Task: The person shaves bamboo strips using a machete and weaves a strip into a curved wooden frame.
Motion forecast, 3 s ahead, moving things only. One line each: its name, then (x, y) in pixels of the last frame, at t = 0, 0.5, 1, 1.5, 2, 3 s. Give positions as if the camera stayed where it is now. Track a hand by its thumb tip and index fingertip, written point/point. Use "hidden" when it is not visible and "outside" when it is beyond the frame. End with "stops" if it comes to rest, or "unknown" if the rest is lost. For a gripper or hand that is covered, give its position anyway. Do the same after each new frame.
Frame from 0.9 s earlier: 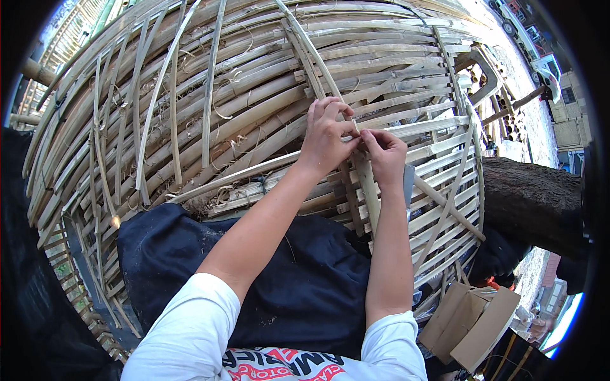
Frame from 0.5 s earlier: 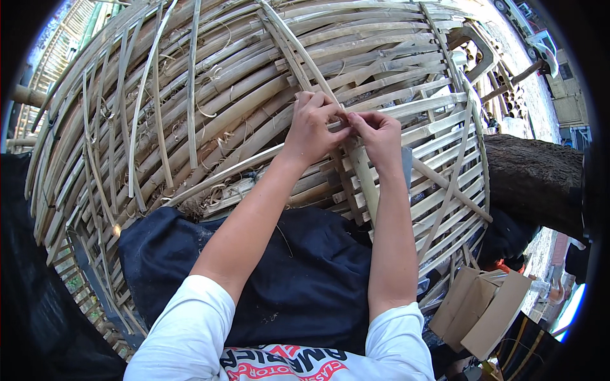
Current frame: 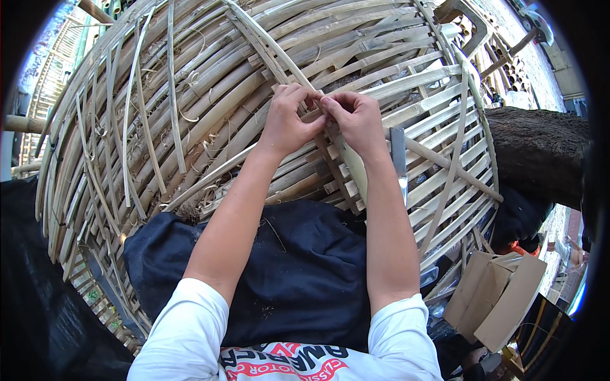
steel machete: (399, 162) (399, 162) (399, 162) (399, 162) (399, 162) (395, 178)
right hand: (324, 100)/(324, 103) (332, 98)/(328, 100) (330, 100)/(328, 100) (324, 103)/(329, 104) (324, 102)/(337, 97) (386, 227)/(406, 216)

